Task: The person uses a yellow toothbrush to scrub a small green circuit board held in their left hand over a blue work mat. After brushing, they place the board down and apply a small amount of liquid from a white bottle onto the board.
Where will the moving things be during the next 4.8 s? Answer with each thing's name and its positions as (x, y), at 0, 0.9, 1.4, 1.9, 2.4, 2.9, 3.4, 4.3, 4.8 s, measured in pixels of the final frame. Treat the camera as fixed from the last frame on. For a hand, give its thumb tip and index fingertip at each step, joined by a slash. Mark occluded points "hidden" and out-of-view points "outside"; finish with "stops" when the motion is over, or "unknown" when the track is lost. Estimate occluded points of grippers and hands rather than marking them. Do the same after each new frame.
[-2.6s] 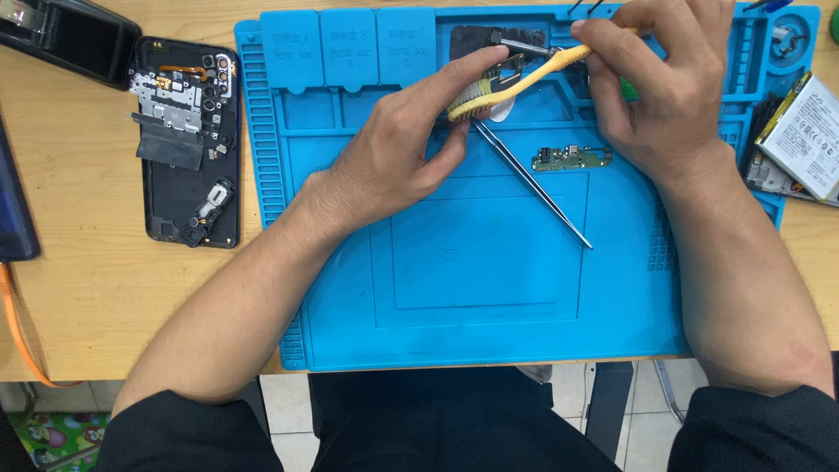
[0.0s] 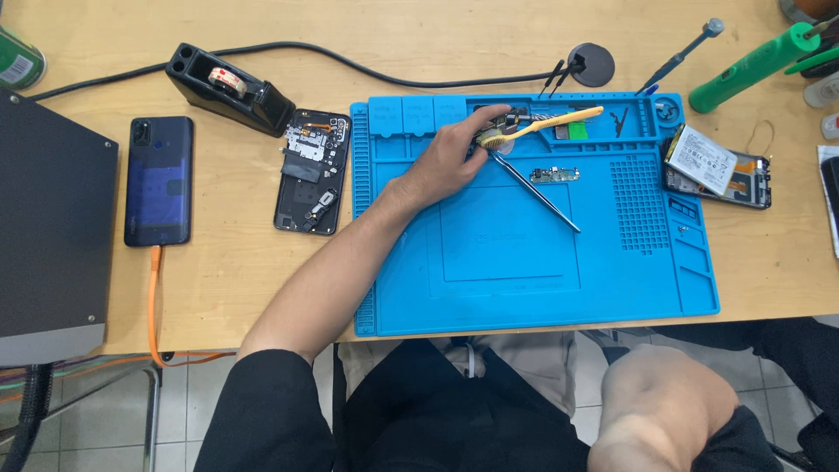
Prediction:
yellow toothbrush: (544, 125) (544, 125) (544, 125) (569, 142) (555, 137) (547, 142) (566, 125) (542, 148) (565, 122)
green circuit board with copper shields: (490, 135) (484, 142) (481, 145) (491, 150) (493, 153) (490, 158) (499, 159) stops
silver tweezers: (535, 191) (528, 210) (528, 211) (536, 210) stops
left hand: (479, 148)/(508, 105) (486, 144)/(497, 106) (481, 147)/(488, 136) (486, 150)/(491, 139) (492, 155)/(497, 140) (494, 166)/(497, 139) stops
right hand: (580, 463)/outside (506, 215)/(516, 201) (507, 208)/(514, 195) (536, 172)/(533, 154) (556, 158)/(545, 148) (551, 158)/(543, 151) (569, 147)/(562, 136) (545, 162)/(543, 159) (572, 140)/(567, 137)

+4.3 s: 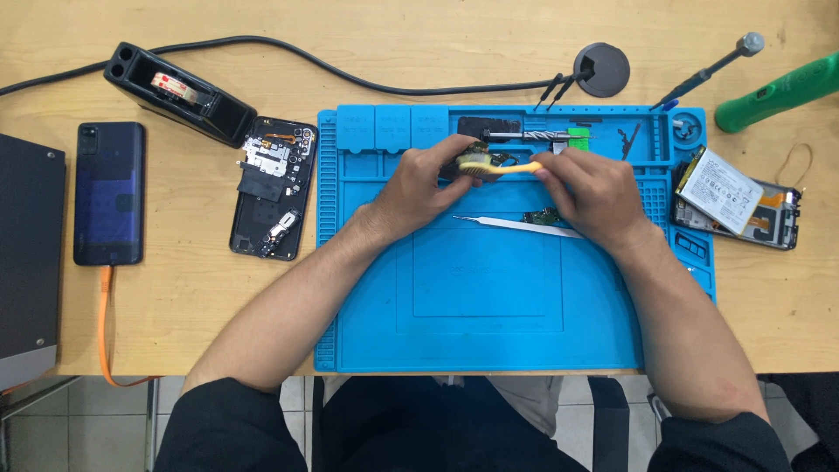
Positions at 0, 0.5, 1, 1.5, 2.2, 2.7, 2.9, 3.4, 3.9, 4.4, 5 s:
yellow toothbrush: (526, 168) (555, 136) (544, 151) (521, 171) (542, 151) (547, 148) (534, 157) (539, 159) (555, 151) (537, 165) (539, 158)
left hand: (478, 170)/(484, 142) (472, 169)/(482, 143) (475, 170)/(485, 142) (475, 171)/(482, 141) (471, 163)/(487, 132) (469, 163)/(483, 132) (473, 161)/(488, 131) (468, 160)/(482, 122) stops
right hand: (536, 165)/(535, 160) (569, 140)/(564, 135) (553, 153)/(549, 147) (531, 169)/(533, 165) (549, 152)/(552, 146) (554, 147)/(556, 142) (540, 156)/(545, 151) (545, 157)/(547, 152) (563, 150)/(559, 146) (545, 161)/(549, 159) (547, 154)/(553, 157)

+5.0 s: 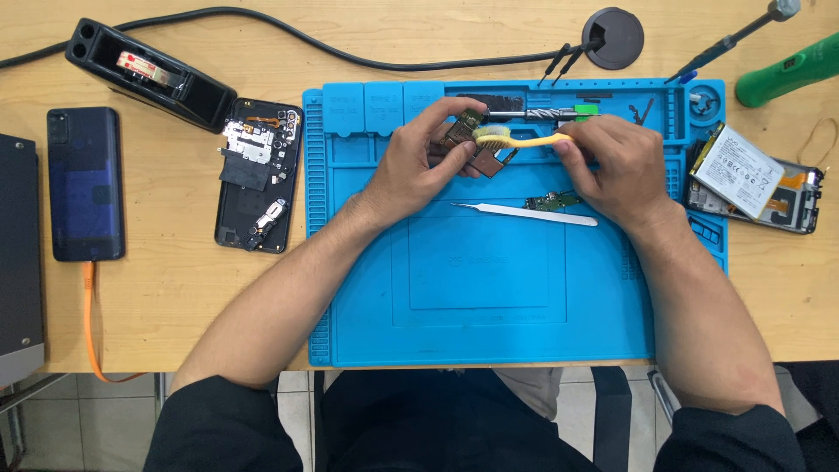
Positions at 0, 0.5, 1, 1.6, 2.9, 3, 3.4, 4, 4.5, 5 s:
left hand: (471, 139)/(488, 99) (469, 139)/(486, 100) (469, 140)/(484, 100) (472, 141)/(491, 102) (474, 152)/(488, 117) stops

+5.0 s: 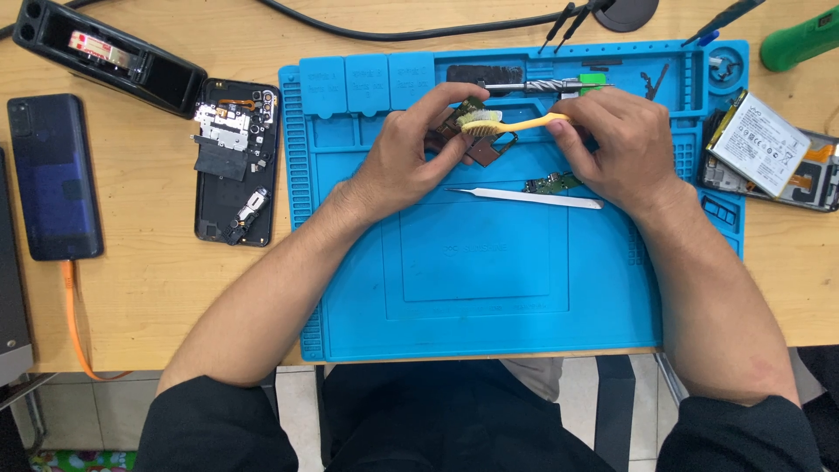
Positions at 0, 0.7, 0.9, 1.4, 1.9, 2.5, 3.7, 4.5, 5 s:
yellow toothbrush: (540, 121) (554, 108) (547, 116) (547, 116) (540, 121) (548, 116) (541, 122) stops
left hand: (473, 135)/(486, 97) (472, 135)/(484, 94) (470, 137)/(485, 97) (471, 138)/(487, 96) (472, 142)/(490, 99) (473, 142)/(492, 100) (476, 147)/(494, 105) stops
right hand: (548, 124)/(554, 117) (565, 107)/(568, 105) (556, 116)/(562, 111) (556, 117)/(564, 111) (547, 121)/(554, 117) (556, 116)/(562, 111) (549, 124)/(556, 117) stops

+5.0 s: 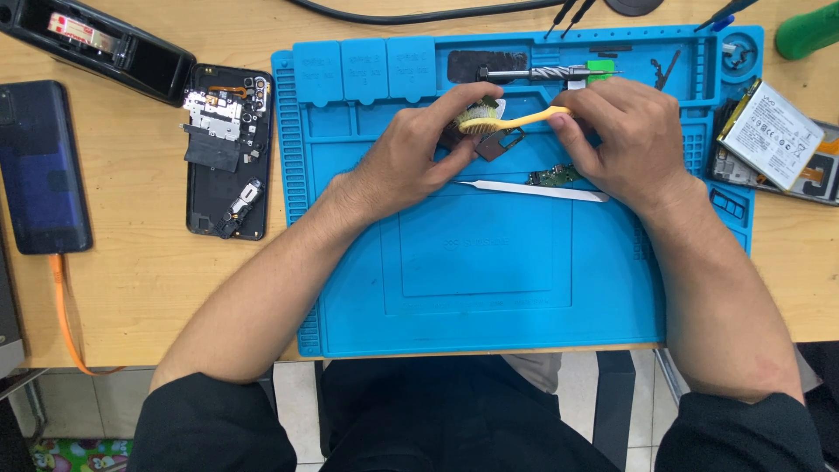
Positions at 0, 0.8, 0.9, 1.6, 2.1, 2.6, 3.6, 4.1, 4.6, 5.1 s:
right hand: (549, 115)/(558, 110) (547, 117)/(556, 107) (549, 115)/(555, 102) (545, 116)/(551, 104) (545, 116)/(551, 100) (544, 117)/(550, 101) (545, 119)/(549, 101) (552, 112)/(559, 97) stops

